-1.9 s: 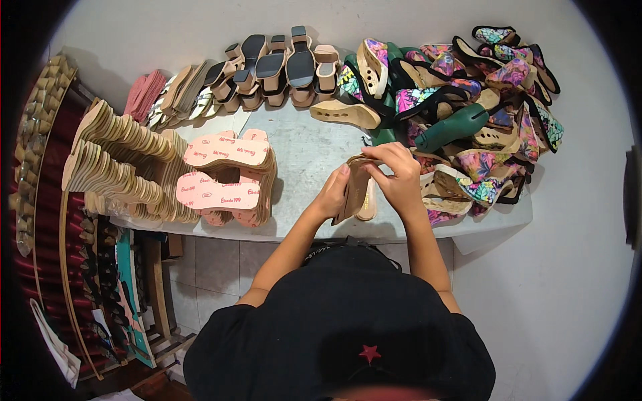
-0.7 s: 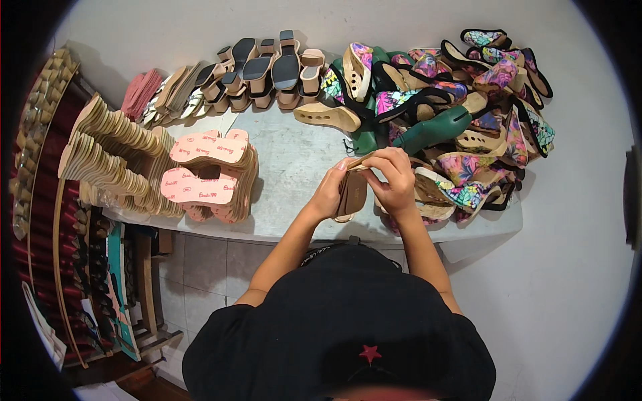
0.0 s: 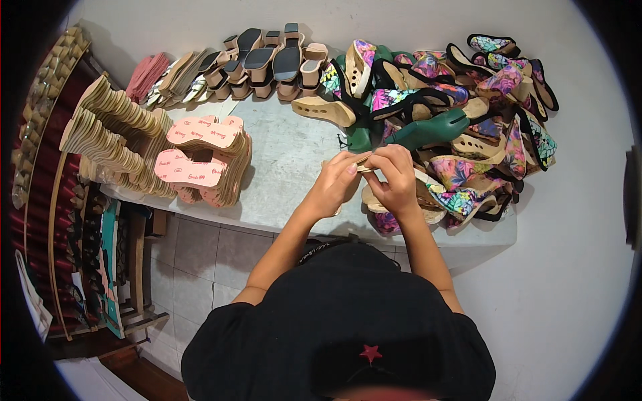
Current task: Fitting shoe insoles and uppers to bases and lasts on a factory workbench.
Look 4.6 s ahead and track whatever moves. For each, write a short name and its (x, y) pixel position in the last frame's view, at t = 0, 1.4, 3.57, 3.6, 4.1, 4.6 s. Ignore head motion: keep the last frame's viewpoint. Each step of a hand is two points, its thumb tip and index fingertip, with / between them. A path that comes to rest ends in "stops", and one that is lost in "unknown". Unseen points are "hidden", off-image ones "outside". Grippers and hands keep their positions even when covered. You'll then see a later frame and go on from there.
stack of tan insoles: (359, 166) (264, 158) (296, 140) stops
left hand: (354, 166)/(368, 157) (241, 137)/(265, 129) (289, 141)/(296, 132) (289, 141)/(296, 132) (289, 146)/(293, 142) (289, 145)/(295, 139)
right hand: (367, 171)/(371, 162) (398, 154)/(399, 145) (304, 144)/(301, 137) stops

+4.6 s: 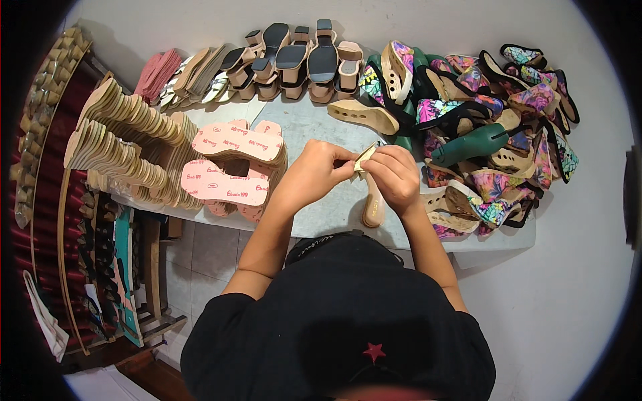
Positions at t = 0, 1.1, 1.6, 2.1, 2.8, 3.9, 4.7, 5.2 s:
stack of tan insoles: (362, 162) (367, 161) (368, 164) (366, 163) (357, 130) (359, 179) (361, 198) (357, 199)
left hand: (354, 166)/(357, 158) (360, 161)/(359, 158) (362, 160)/(361, 162) (360, 156)/(362, 161) (331, 124)/(334, 133) (370, 171)/(378, 147) (352, 169)/(369, 181) (352, 151)/(367, 153)
right hand: (370, 168)/(369, 162) (375, 166)/(373, 160) (377, 171)/(377, 162) (376, 169)/(376, 160) (381, 168)/(380, 165) (381, 158)/(391, 131) (393, 167)/(393, 146) (355, 179)/(351, 164)

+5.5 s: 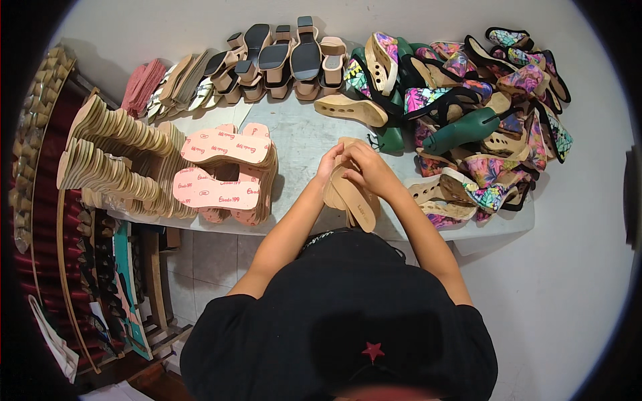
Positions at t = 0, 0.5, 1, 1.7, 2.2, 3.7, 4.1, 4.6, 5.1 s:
stack of tan insoles: (350, 190) (345, 178) (352, 178) (339, 193) (339, 169) (234, 133) (225, 143) (219, 126) (219, 126)
stack of glossy beige insoles: (367, 199) (367, 199) (367, 199) (367, 189) (367, 191) (250, 111) (232, 116) (255, 114) (255, 114)
left hand: (340, 142)/(360, 144) (336, 140)/(360, 147) (347, 149)/(371, 159) (337, 182)/(344, 181) (331, 159)/(325, 147) (216, 137)/(221, 137) (220, 139)/(218, 143) (267, 70)/(264, 74) (387, 83)/(380, 90)
right hand: (347, 172)/(345, 158) (355, 167)/(359, 158) (361, 151)/(362, 139) (365, 189)/(381, 182) (362, 185)/(374, 175) (265, 111)/(263, 108) (260, 114)/(258, 108) (309, 126)/(306, 121) (374, 168)/(373, 161)

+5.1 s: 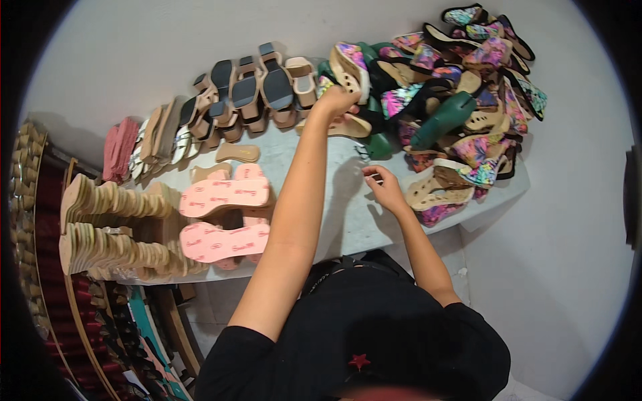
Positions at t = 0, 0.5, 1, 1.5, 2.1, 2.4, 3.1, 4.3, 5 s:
tan wedge sole with holes: (344, 125) (327, 125) (320, 124) (327, 188) (326, 198) stops
purple floral wedge sole: (442, 207) (442, 207) (442, 207) (442, 207) (442, 207) (442, 207) (433, 211) (415, 200) (389, 197)
turquoise floral wedge sole: (471, 173) (471, 173) (471, 173) (471, 173) (471, 173) (471, 173) (464, 193) (453, 204) (457, 195)
left hand: (361, 94)/(355, 101) (353, 121)/(349, 125) (336, 126)/(330, 125) (342, 219)/(329, 210) (346, 229)/(331, 219) (393, 222)/(390, 202) (416, 224)/(419, 206) (375, 215)/(374, 197) (356, 219)/(343, 206)
right hand: (368, 178)/(365, 171) (437, 197)/(435, 190) (430, 205)/(429, 197) (420, 217)/(420, 198) (427, 205)/(422, 188) (419, 213)/(417, 197) (449, 207)/(453, 188) (452, 218)/(442, 213) (438, 213)/(438, 195)

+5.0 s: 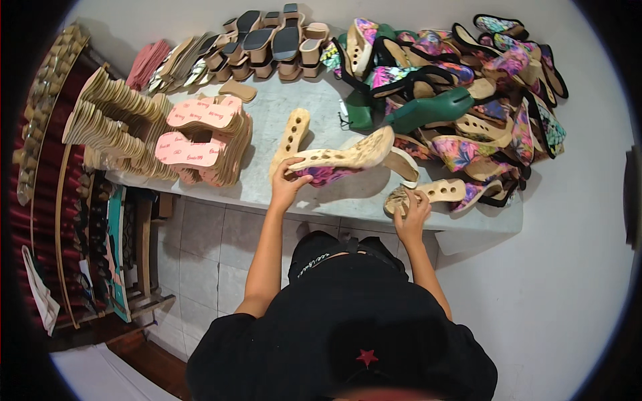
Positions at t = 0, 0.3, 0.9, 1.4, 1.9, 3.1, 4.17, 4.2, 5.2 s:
tan wedge sole with holes: (289, 140) (289, 140) (284, 175) (289, 178) (273, 183) (270, 183) (263, 182) stops
purple floral wedge sole: (339, 160) (339, 151) (301, 130) (298, 130) (273, 134) (269, 135) stops
white wedge sole with holes: (401, 163) (401, 163) (401, 163) (401, 163) (401, 163) (401, 163) (343, 171) (337, 171) (313, 160)
left hand: (310, 177)/(302, 161) (304, 173)/(310, 167) (296, 195)/(274, 163) (299, 194)/(281, 155) (284, 192)/(263, 161) (282, 193)/(258, 157) (313, 189)/(307, 161) (314, 191)/(308, 161) (303, 188)/(293, 176)
right hand: (401, 208)/(407, 189) (345, 175)/(350, 159) (298, 137)/(314, 136) (299, 135)/(318, 134) (276, 139)/(290, 139) (276, 147)/(299, 147) (370, 150)/(367, 142) (365, 148)/(361, 140) (318, 176)/(322, 176)

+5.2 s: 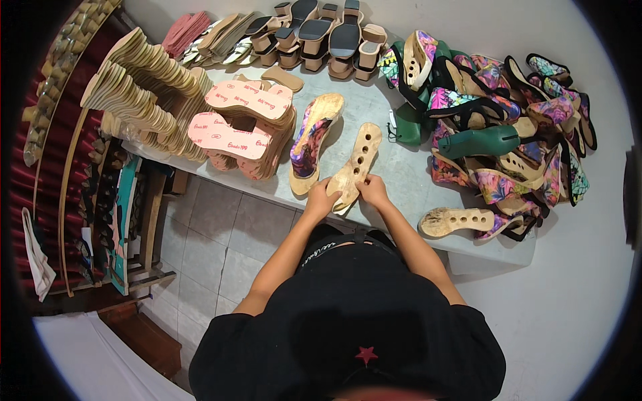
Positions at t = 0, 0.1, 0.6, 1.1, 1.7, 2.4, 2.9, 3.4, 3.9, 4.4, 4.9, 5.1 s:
white wedge sole with holes: (356, 166) (350, 165) (346, 162) (348, 161) (347, 160) (350, 159) (350, 159) (350, 159) (350, 159) (335, 197) stops
pink floral wedge sole: (504, 185) (504, 185) (504, 185) (504, 185) (504, 185) (502, 188) (497, 193) (384, 137) (352, 134) (354, 141) stops
left hand: (341, 193)/(331, 178) (337, 194)/(326, 178) (334, 211)/(333, 190) (333, 207)/(334, 199) (341, 211)/(345, 181) (376, 211)/(378, 177) (411, 217)/(415, 189) (366, 181)/(359, 150) (344, 174)/(343, 150) (306, 198)/(294, 176) (317, 196)/(297, 165) (316, 197)/(298, 167)
right hand: (355, 182)/(358, 182) (352, 182)/(356, 181) (358, 174)/(359, 171) (343, 153)/(367, 145) (343, 155)/(365, 151) (484, 184)/(501, 192) (478, 189)/(478, 187) (367, 175)/(387, 155) (339, 170)/(370, 149) (339, 185)/(373, 160) (335, 186)/(366, 158) (334, 185)/(364, 157)

